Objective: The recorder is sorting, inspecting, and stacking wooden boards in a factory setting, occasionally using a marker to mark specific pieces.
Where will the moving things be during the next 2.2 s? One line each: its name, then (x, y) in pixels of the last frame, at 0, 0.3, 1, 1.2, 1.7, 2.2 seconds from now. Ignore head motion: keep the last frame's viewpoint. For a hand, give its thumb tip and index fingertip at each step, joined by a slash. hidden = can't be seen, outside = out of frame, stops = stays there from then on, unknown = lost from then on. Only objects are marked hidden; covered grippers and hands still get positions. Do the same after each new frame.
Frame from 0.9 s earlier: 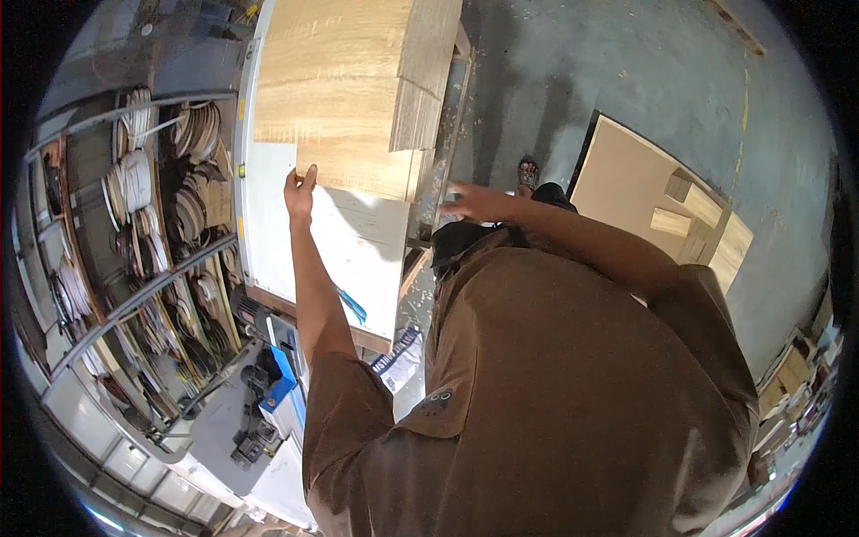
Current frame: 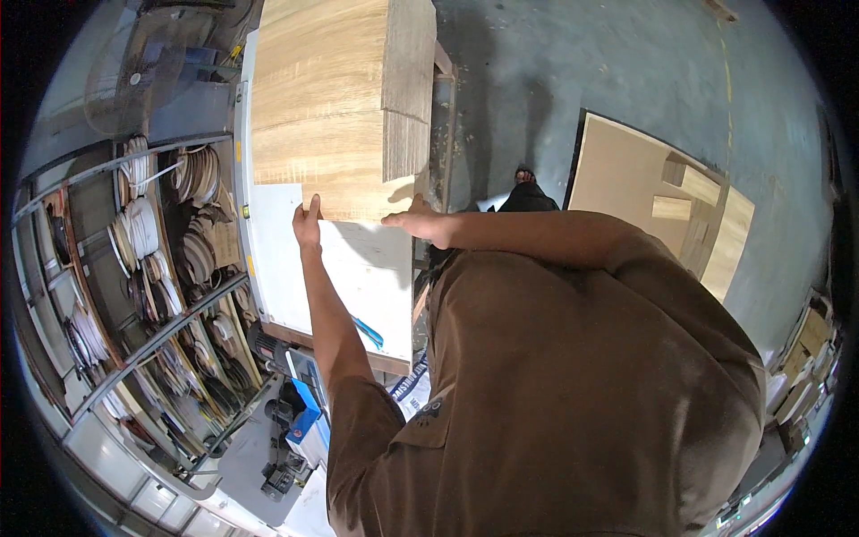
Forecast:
left hand: (318, 195)/(316, 201) (316, 191)/(317, 205) (403, 262)/(401, 266) (473, 247)/(472, 251) (484, 190)/(491, 187) (485, 165)/(496, 157)
right hand: (383, 222)/(413, 197) (385, 216)/(401, 204) (549, 120)/(532, 128) (549, 102)/(532, 111) (508, 30)/(505, 39) outside

